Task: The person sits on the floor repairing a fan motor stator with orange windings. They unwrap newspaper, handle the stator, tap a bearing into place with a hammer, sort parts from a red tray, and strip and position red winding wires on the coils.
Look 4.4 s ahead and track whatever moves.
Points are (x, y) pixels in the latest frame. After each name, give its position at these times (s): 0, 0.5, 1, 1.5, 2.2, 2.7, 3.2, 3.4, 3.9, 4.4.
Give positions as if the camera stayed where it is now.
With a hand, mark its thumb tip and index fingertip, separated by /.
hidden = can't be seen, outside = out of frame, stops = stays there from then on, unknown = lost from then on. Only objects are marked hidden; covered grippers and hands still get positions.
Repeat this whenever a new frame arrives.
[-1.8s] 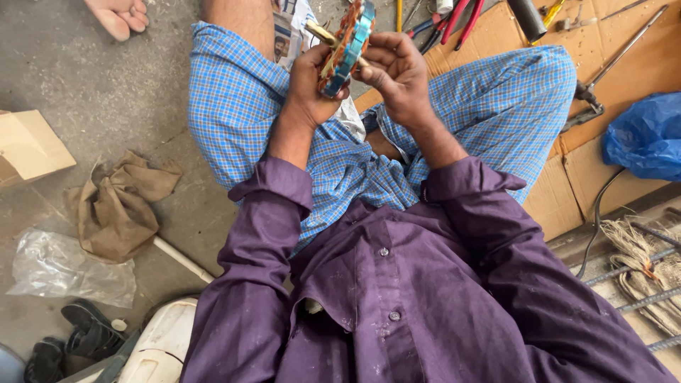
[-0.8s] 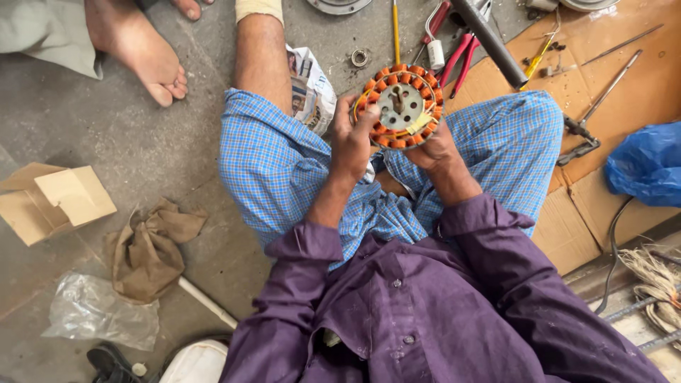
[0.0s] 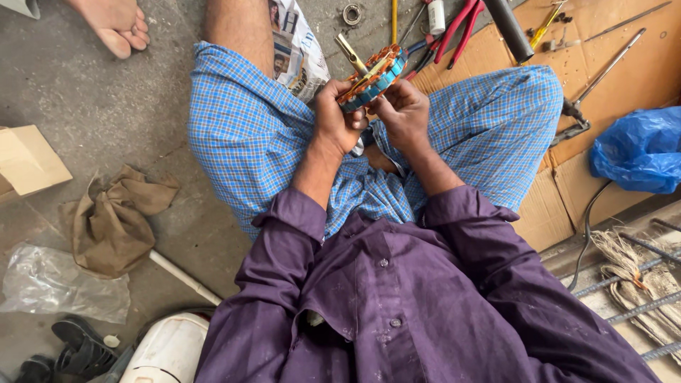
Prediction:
fan motor stator with orange windings: (372, 79) (360, 75) (361, 75) (374, 78) (364, 68) (394, 99) (403, 114) (429, 102) (622, 71) (602, 39)
left hand: (346, 82)/(360, 87) (335, 83)/(352, 91) (335, 83)/(350, 92) (343, 85)/(352, 72) (345, 72)/(370, 86) (366, 98)/(378, 116) (379, 115)/(399, 114) (390, 113)/(410, 107) outside outside
right hand: (375, 96)/(375, 87) (367, 93)/(369, 80) (366, 94)/(369, 78) (376, 92)/(377, 86) (374, 89)/(374, 71) (417, 100)/(436, 35) (389, 144)/(431, 54) (453, 112)/(451, 50) (632, 69)/(631, 21) (658, 41)/outside

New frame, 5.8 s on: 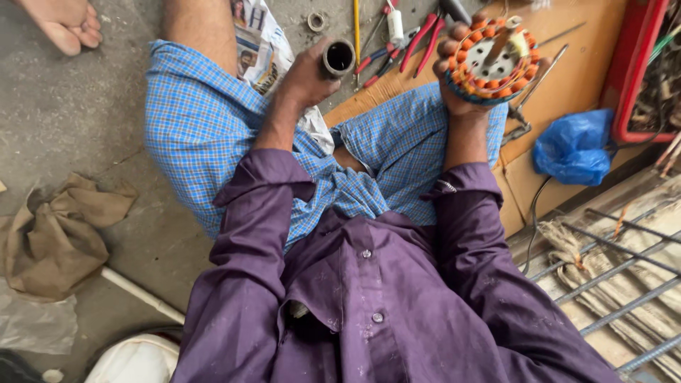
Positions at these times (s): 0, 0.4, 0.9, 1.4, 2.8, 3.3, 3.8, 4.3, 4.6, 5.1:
fan motor stator with orange windings: (492, 62) (430, 76) (424, 65) (416, 74) (337, 63) (338, 53) (337, 29) (332, 41) (321, 52) (320, 51)
left hand: (341, 78)/(340, 48) (340, 79)/(323, 1) (334, 71)/(329, 43) (336, 75)/(344, 42) (265, 46)/(316, 25) (291, 37)/(317, 37) (297, 24)/(313, 26) (301, 39)/(307, 35) (297, 44)/(305, 38) (302, 48)/(283, 12)
right hand: (536, 52)/(480, 18) (469, 66)/(421, 35) (457, 53)/(419, 17) (427, 61)/(412, 29) (336, 66)/outside (335, 48)/outside (347, 15)/outside (337, 33)/outside (322, 51)/(332, 2) (372, 40)/(362, 27)

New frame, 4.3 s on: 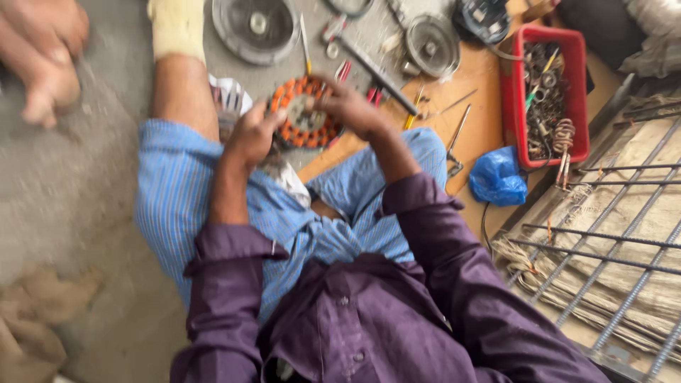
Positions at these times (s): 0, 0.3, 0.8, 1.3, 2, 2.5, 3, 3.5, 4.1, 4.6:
fan motor stator with orange windings: (306, 112) (295, 121) (295, 120) (299, 118) (296, 121) stops
left hand: (281, 111)/(284, 109) (274, 117)/(279, 113) (282, 119)/(263, 93) (309, 120)/(303, 109) (303, 123)/(296, 116) (303, 125)/(295, 116) (303, 123)/(296, 116) (305, 122)/(297, 116) (306, 126)/(296, 113) (276, 123)/(239, 90)
right hand: (311, 105)/(309, 78) (300, 119)/(301, 84) (333, 110)/(322, 102) (323, 117)/(320, 109) (330, 112)/(329, 104) (327, 112)/(329, 103) (328, 110)/(329, 101) (328, 112)/(330, 104) (325, 112)/(329, 105) (344, 108)/(347, 98)

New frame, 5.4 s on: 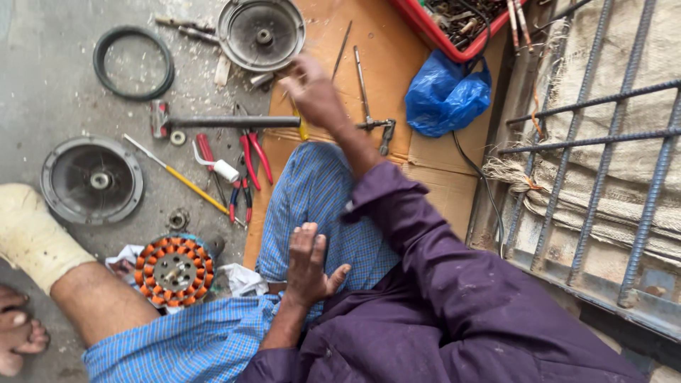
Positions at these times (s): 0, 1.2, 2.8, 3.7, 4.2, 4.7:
left hand: (345, 265)/(317, 237) (347, 255)/(325, 222) (350, 252)/(326, 220) (353, 249)/(328, 217) stops
right hand: (284, 82)/(293, 57) (411, 106)/(427, 82) (404, 25)/(419, 2) outside (437, 37)/(432, 16) outside

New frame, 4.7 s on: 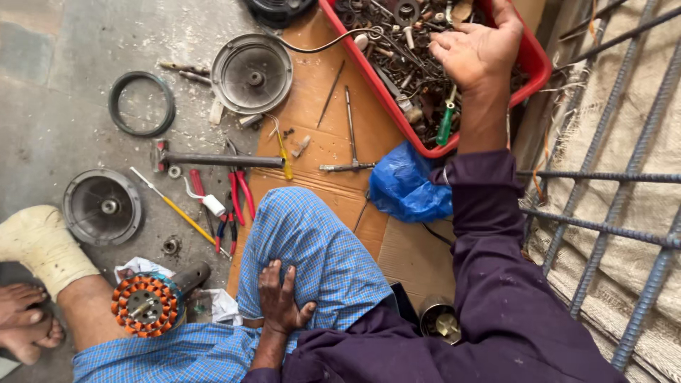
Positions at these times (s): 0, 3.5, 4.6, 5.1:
small steel ball bearing: hidden hidden (227, 216) (240, 267)
left hand: (314, 302)/(292, 267) (317, 298)/(295, 262) (276, 271)/(254, 263) (250, 273)/(222, 266)
right hand: outside/(447, 26) (354, 6)/outside (226, 219)/(215, 210) (243, 266)/(229, 253)

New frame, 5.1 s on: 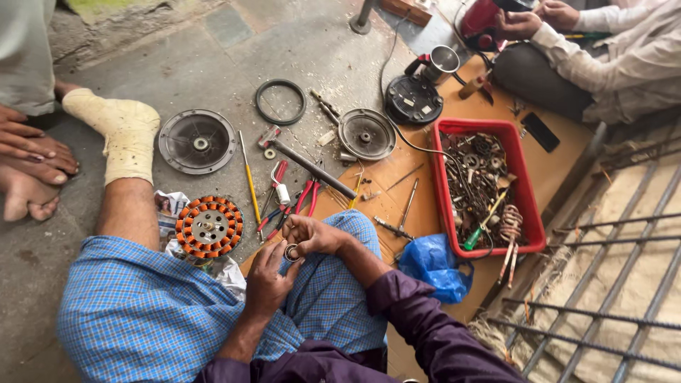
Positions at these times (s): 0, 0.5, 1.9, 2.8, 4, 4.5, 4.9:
hammer with dark metal handle: (306, 164) (295, 161) (316, 136) (265, 238) (298, 223) (306, 192) (273, 239)
small steel ball bearing: (292, 252) (284, 277) (204, 225) (205, 221) stops
left hand: (300, 261)/(285, 241) (293, 284)/(276, 267) (216, 229)/(198, 218) (222, 226)/(199, 213) (220, 224)/(199, 214) (221, 223)/(201, 210) (217, 224)/(198, 208)
right hand: (292, 253)/(284, 238) (333, 181)/(328, 179) (310, 161)/(311, 152) (251, 257)/(262, 260) (276, 219)/(284, 230) (321, 264)/(325, 269) (254, 251)/(272, 263)

